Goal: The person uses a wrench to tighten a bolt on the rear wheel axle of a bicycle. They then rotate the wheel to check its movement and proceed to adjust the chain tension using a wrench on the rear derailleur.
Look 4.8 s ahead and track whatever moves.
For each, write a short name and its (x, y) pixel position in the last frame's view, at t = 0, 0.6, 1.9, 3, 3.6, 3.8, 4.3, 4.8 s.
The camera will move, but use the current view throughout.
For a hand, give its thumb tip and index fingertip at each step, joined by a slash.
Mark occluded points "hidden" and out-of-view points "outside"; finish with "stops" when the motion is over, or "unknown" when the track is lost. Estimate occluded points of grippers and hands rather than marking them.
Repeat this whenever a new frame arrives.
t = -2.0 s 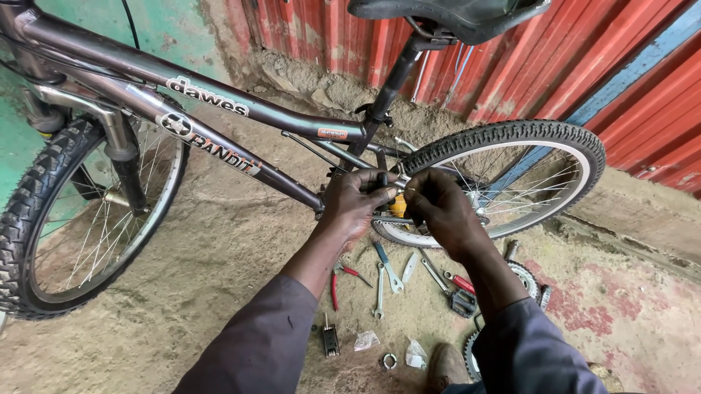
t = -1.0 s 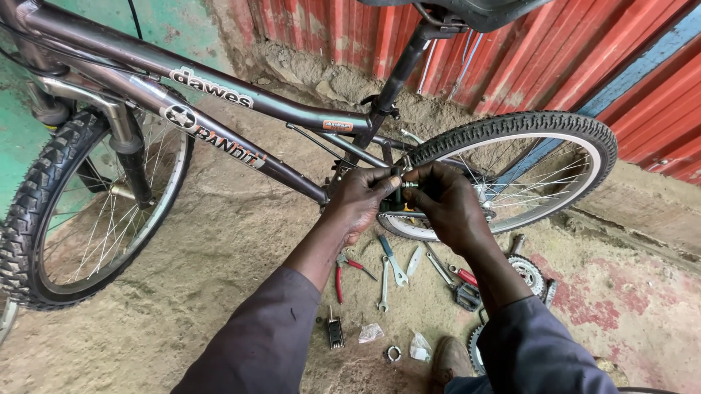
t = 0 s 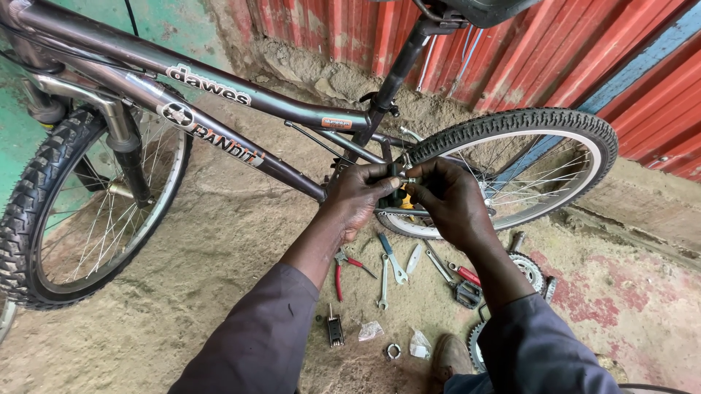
black brake pad with threaded post: (393, 181) (389, 180) (385, 195) (396, 195) hidden hidden hidden hidden
small silver nut with washers: (412, 180) (413, 180) (451, 165) (446, 172) (470, 158) (471, 159) (475, 159) (482, 162)
left hand: (396, 182)/(396, 170) (386, 180)/(380, 168) (382, 197)/(379, 186) (393, 204)/(392, 198) (408, 181)/(407, 183) (413, 183)/(410, 185) stops
right hand: (407, 192)/(409, 177) (410, 193)/(411, 178) (445, 172)/(449, 164) (442, 181)/(444, 170) (463, 167)/(469, 156) (465, 167)/(469, 157) (467, 166)/(473, 157) (472, 167)/(476, 165)

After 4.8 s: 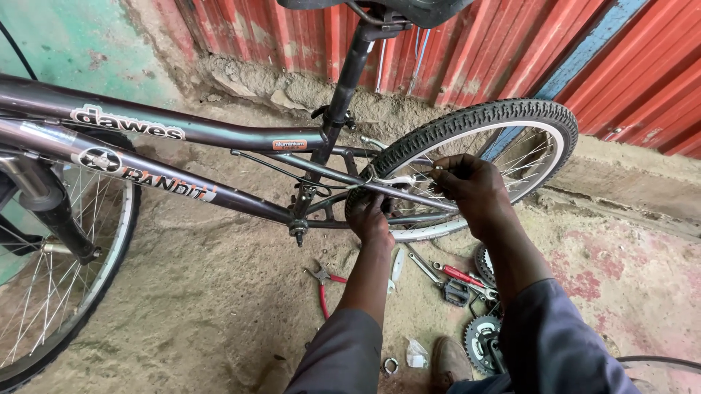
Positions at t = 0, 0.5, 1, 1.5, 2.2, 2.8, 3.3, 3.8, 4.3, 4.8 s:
small silver nut with washers: (437, 166) (438, 166) (438, 166) (437, 166) (435, 167) (433, 174) (431, 181) (433, 176) hidden hidden
left hand: (378, 190)/(374, 194) (387, 193)/(382, 193) (388, 198)/(381, 196) (388, 196)/(379, 194) (391, 193)/(386, 191) (392, 191)/(388, 189) (389, 190)/(386, 194) (392, 191)/(386, 194) (396, 191)/(390, 193) (396, 195)/(390, 193)
right hand: (427, 174)/(432, 170) (429, 173)/(435, 168) (431, 173)/(435, 169) (429, 173)/(434, 167) (427, 175)/(434, 169) (427, 179)/(433, 175) (432, 179)/(431, 176) (434, 176)/(429, 170) (420, 164)/(419, 165) (410, 166)/(411, 172)

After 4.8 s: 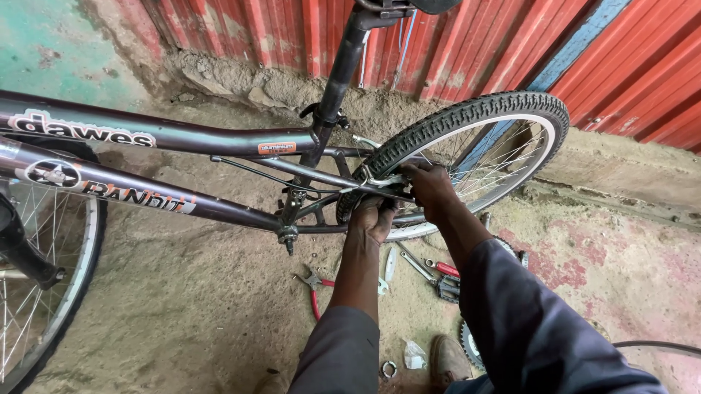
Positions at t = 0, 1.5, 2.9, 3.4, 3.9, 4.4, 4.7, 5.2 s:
left hand: (384, 194)/(378, 192) (385, 193)/(383, 192) (391, 187)/(389, 185) (388, 192)/(390, 183) (391, 189)/(387, 185) (395, 189)/(392, 184) (392, 190)/(389, 184) (392, 190)/(392, 190)
right hand: (400, 165)/(400, 171) (404, 164)/(409, 170) (385, 198)/(386, 178) (386, 192)/(384, 172) (414, 165)/(416, 162) (410, 161)/(410, 164) (414, 162)/(415, 167) (442, 151)/(441, 161)

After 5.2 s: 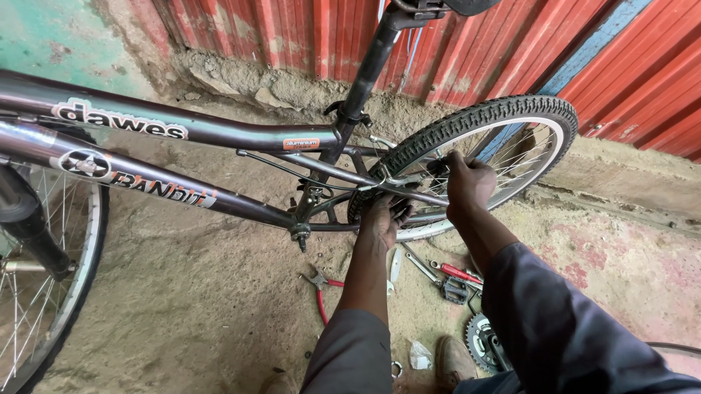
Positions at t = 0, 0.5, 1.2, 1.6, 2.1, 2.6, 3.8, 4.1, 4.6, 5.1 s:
black brake pad with threaded post: (402, 210) (395, 211) (384, 222) (394, 207) (402, 202) (403, 204) (399, 200) (400, 197) hidden hidden
left hand: (396, 193)/(396, 193) (388, 193)/(396, 196) (383, 208)/(385, 215) (392, 194)/(390, 197) (396, 192)/(393, 193) (399, 193)/(397, 195) (395, 189)/(392, 189) (395, 185)/(391, 186) (396, 188)/(390, 186) (401, 191)/(396, 189)
right hand: (447, 155)/(445, 165) (432, 165)/(433, 179) (418, 209)/(429, 220) (428, 185)/(435, 199) (423, 179)/(433, 191) (428, 188)/(414, 179) (399, 173)/(413, 173) (403, 167)/(411, 170) (415, 196)/(408, 178) (413, 166)/(413, 173)

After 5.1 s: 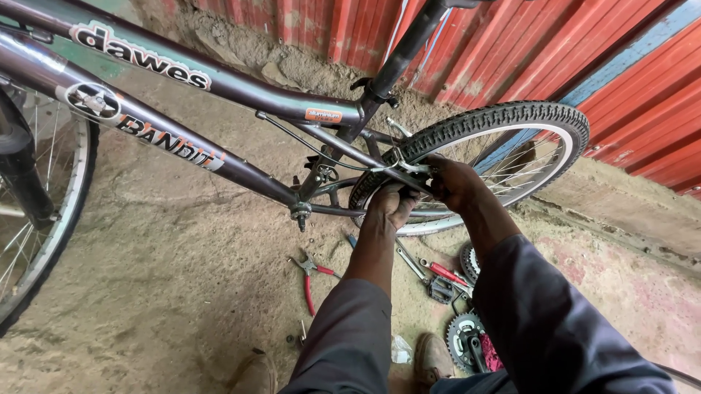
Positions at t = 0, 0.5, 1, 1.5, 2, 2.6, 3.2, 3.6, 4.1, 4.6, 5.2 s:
left hand: (409, 183)/(405, 180) (409, 184)/(405, 183) (407, 179)/(404, 179) (420, 161)/(390, 160) (423, 160)/(401, 187) (414, 182)/(400, 181) (421, 181)/(406, 179) (428, 181)/(409, 177) (425, 178)/(415, 175) (422, 180)/(415, 184) (407, 165)/(392, 155)
right hand: (430, 157)/(430, 164) (433, 157)/(434, 161) (427, 156)/(431, 161) (432, 153)/(427, 151) (441, 158)/(435, 150) (440, 159)/(433, 152) (441, 158)/(437, 152) (439, 161)/(435, 152) (439, 158)/(433, 150) (436, 156)/(433, 155) (431, 160)/(429, 159)

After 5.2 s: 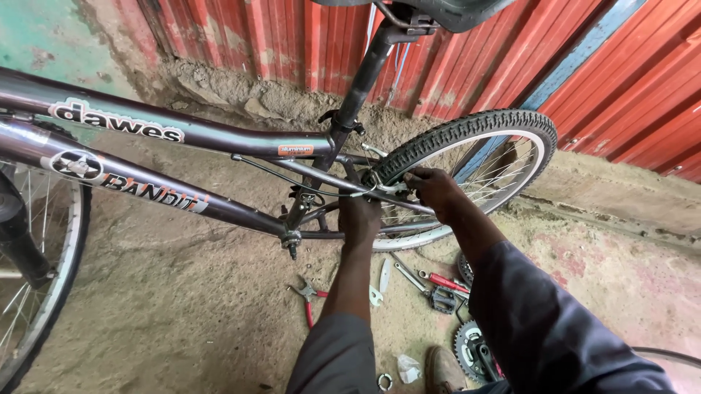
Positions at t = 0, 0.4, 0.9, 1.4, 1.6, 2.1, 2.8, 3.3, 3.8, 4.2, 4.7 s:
left hand: (382, 185)/(366, 178) (374, 181)/(365, 186) (392, 187)/(361, 182) (392, 191)/(375, 185) (389, 191)/(363, 181) (391, 194)/(388, 190) (372, 189)/(374, 195) (371, 197)/(373, 195) (373, 199)/(371, 199) (373, 199)/(369, 206) (364, 203)/(373, 196)
right hand: (404, 178)/(402, 177) (405, 173)/(400, 172) (404, 170)/(399, 171) (402, 174)/(398, 175) (403, 173)/(397, 174) (403, 172)/(399, 175) (401, 174)/(398, 182) (423, 188)/(417, 189) (387, 325)/(380, 318) (376, 339)/(374, 329) (334, 373)/(324, 366)

